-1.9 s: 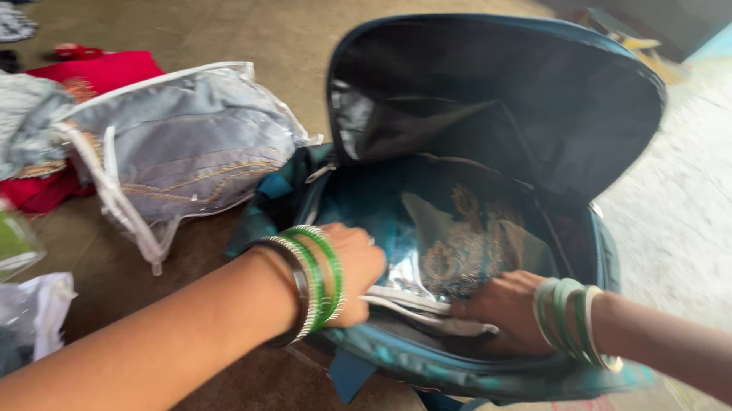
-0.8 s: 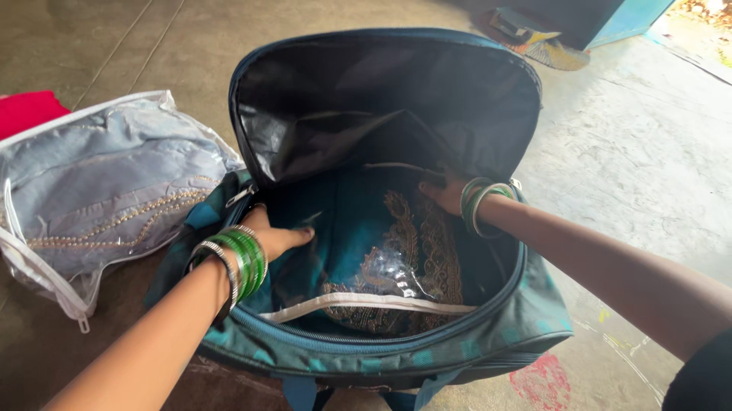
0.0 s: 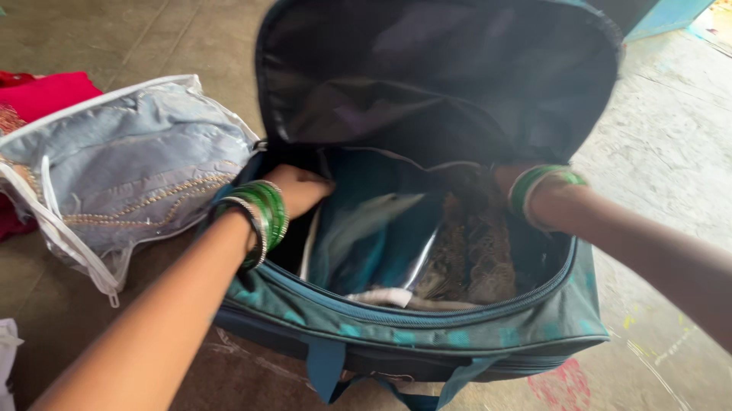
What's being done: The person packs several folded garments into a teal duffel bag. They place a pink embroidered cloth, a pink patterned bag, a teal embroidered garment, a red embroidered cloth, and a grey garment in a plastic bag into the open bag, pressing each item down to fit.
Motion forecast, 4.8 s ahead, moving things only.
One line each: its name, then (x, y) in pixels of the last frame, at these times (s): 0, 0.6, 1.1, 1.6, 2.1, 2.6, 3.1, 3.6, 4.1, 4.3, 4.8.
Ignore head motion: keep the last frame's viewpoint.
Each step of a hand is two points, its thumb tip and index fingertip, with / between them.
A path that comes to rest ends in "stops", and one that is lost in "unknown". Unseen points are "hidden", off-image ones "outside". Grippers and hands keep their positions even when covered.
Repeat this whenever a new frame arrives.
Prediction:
teal embroidered garment in clear cover: (412, 234) (425, 226) (428, 258) (419, 263) (432, 259) (435, 259) (428, 255) (429, 259) (429, 259) (429, 258) (425, 254)
left hand: (330, 184)/(322, 182) (290, 163)/(291, 161) (349, 200)/(341, 173) (369, 254)/(363, 189) (405, 342)/(412, 228) (369, 346)/(433, 248) (408, 370)/(393, 349) (407, 382)/(400, 362) (398, 386)/(397, 368) (385, 388)/(402, 354) (373, 399)/(395, 346)
right hand: (497, 201)/(506, 190) (324, 282)/(318, 241) (365, 248)/(360, 201) (395, 253)/(409, 196) (451, 210)/(477, 182) (461, 206)/(476, 180) (457, 352)/(464, 349) (478, 382)/(459, 361) (482, 396)/(465, 391) (464, 391)/(440, 389) (458, 391)/(446, 375)

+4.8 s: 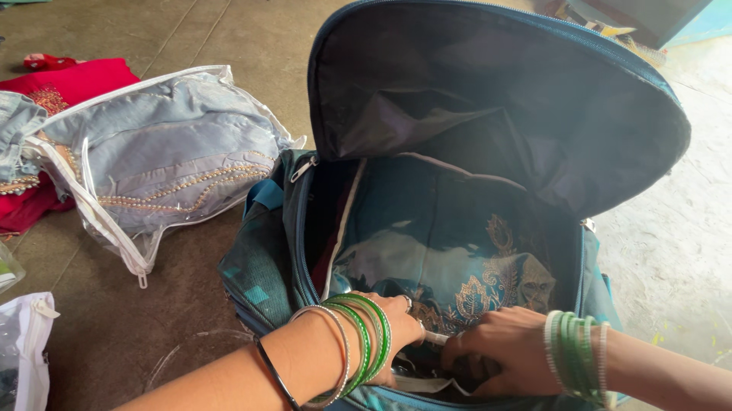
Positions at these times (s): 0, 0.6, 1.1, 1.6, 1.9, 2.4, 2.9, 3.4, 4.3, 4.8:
teal embroidered garment in clear cover: (446, 253) (443, 259) (441, 258) (433, 222) stops
grey beaded garment in clear plastic bag: (169, 153) (169, 153) (169, 153) (169, 153) (169, 153) (150, 170) (159, 181) outside outside outside
red embroidered cloth: (60, 97) (60, 97) (60, 97) (60, 97) (60, 97) (60, 97) (60, 97) (60, 97) (46, 136) outside
left hand: (388, 392)/(411, 343) (347, 290)/(344, 211) (353, 312)/(349, 234) (341, 343)/(342, 299) (281, 366)/(296, 305) (110, 321)/(97, 298) (125, 294)/(121, 293) (11, 259)/outside (105, 277)/(64, 236) (98, 268)/(64, 229)
right hand: (473, 392)/(460, 375) (448, 303)/(451, 290) (372, 264)/(353, 215) (346, 244)/(336, 228) (234, 265)/(236, 250) (173, 267)/(140, 214) (205, 221)/(178, 208) (79, 384)/(47, 375) (146, 126)/(162, 147) (95, 117)/(136, 133)

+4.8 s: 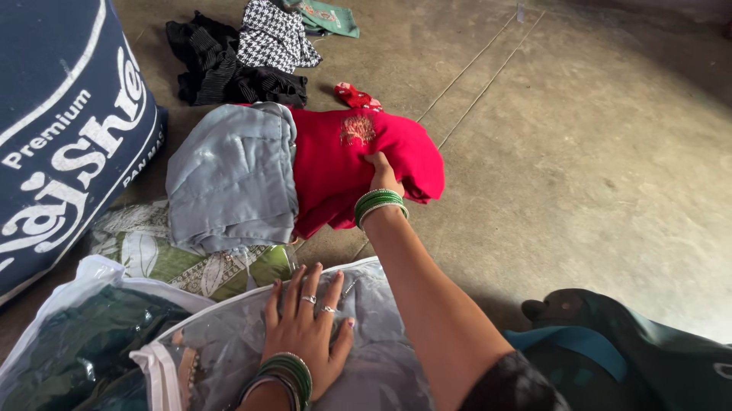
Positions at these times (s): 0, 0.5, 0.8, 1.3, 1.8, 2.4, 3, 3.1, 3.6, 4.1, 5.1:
red embroidered cloth: (349, 166) (355, 260) outside outside outside outside outside hidden outside outside outside
left hand: (346, 324)/(335, 271) (245, 304)/(238, 273) (134, 405)/(198, 377) outside/(278, 367) (239, 399)/(292, 357) outside/(135, 369) outside outside outside outside outside
right hand: (372, 156)/(382, 173) (431, 257)/(404, 247) outside/(403, 394) outside/(418, 393) outside outside outside outside outside outside (464, 394)/(417, 357)

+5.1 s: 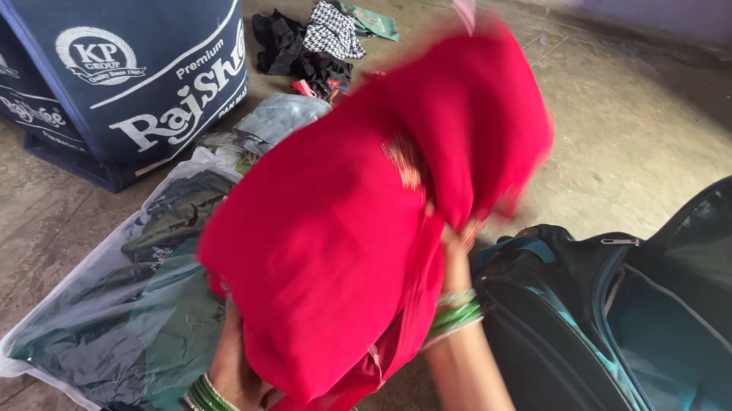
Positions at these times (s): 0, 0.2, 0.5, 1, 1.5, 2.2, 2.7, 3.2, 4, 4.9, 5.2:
red embroidered cloth: (366, 223) (326, 284) (312, 282) (321, 283) (321, 284) (320, 288) (309, 299) (302, 297) (303, 306) (681, 351) (723, 397)
left hand: (245, 298)/(237, 279) (227, 286)/(250, 284) (208, 263)/(227, 265) (233, 357)/(232, 329) (247, 352)/(248, 331) (267, 362)/(234, 321) (235, 341)/(224, 316) (260, 364)/(246, 331) (242, 378)/(246, 351) (577, 302)/(575, 309) (631, 332)/(632, 338)
right hand: (434, 221)/(409, 210) (391, 267)/(372, 261) (392, 278)/(406, 274) (314, 313)/(300, 290) (334, 384)/(311, 331) (329, 289)/(335, 271) (343, 320)/(342, 291) (401, 253)/(410, 239) (396, 271)/(388, 259) outside outside

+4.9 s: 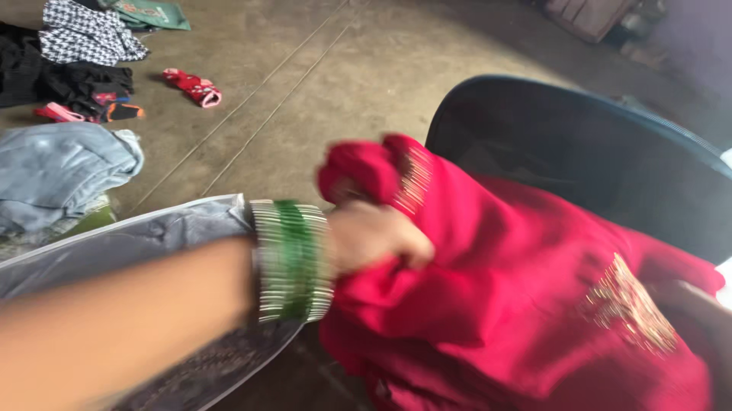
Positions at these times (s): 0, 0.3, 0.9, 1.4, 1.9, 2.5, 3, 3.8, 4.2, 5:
red embroidered cloth: (515, 297) (570, 317) (547, 304) (538, 287) (526, 290) (525, 289) (536, 285) (554, 287) stops
left hand: (412, 285)/(416, 291) (491, 285)/(494, 289) (424, 283)/(416, 281) (456, 276)/(423, 249) (461, 299)/(417, 260) (452, 253)/(423, 222) (464, 264)/(421, 229) (508, 363)/(542, 246) (523, 344)/(544, 226) (502, 366)/(540, 250)
right hand: (603, 294)/(568, 294) (627, 304)/(592, 302) (644, 302)/(620, 286) (615, 297)/(635, 311) (617, 357)/(627, 351) (528, 255)/(540, 218) (553, 269)/(566, 216) (561, 370)/(556, 255) (565, 334)/(562, 232) (564, 387)/(548, 255)

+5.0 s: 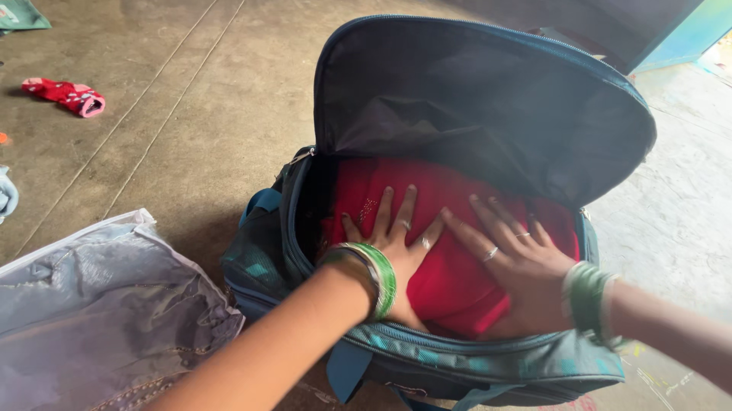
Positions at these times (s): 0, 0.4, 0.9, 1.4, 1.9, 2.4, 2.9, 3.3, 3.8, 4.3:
grey beaded garment in clear plastic bag: (103, 320) (103, 320) outside (71, 395) outside outside outside outside outside outside
red embroidered cloth: (448, 245) (423, 258) stops
left hand: (416, 339)/(439, 207) (412, 326)/(399, 231) outside/(57, 387) outside outside outside (5, 251)/outside outside/(34, 209) (34, 279)/(62, 227) (28, 279)/(79, 237)
right hand: (480, 342)/(447, 211) (473, 341)/(428, 234) (226, 299)/(227, 283) (200, 273)/(229, 254) (135, 229)/(165, 250) (160, 197)/(156, 178) (162, 287)/(135, 258) (61, 312)/(80, 272) (72, 289)/(80, 264) (73, 312)/(102, 291)

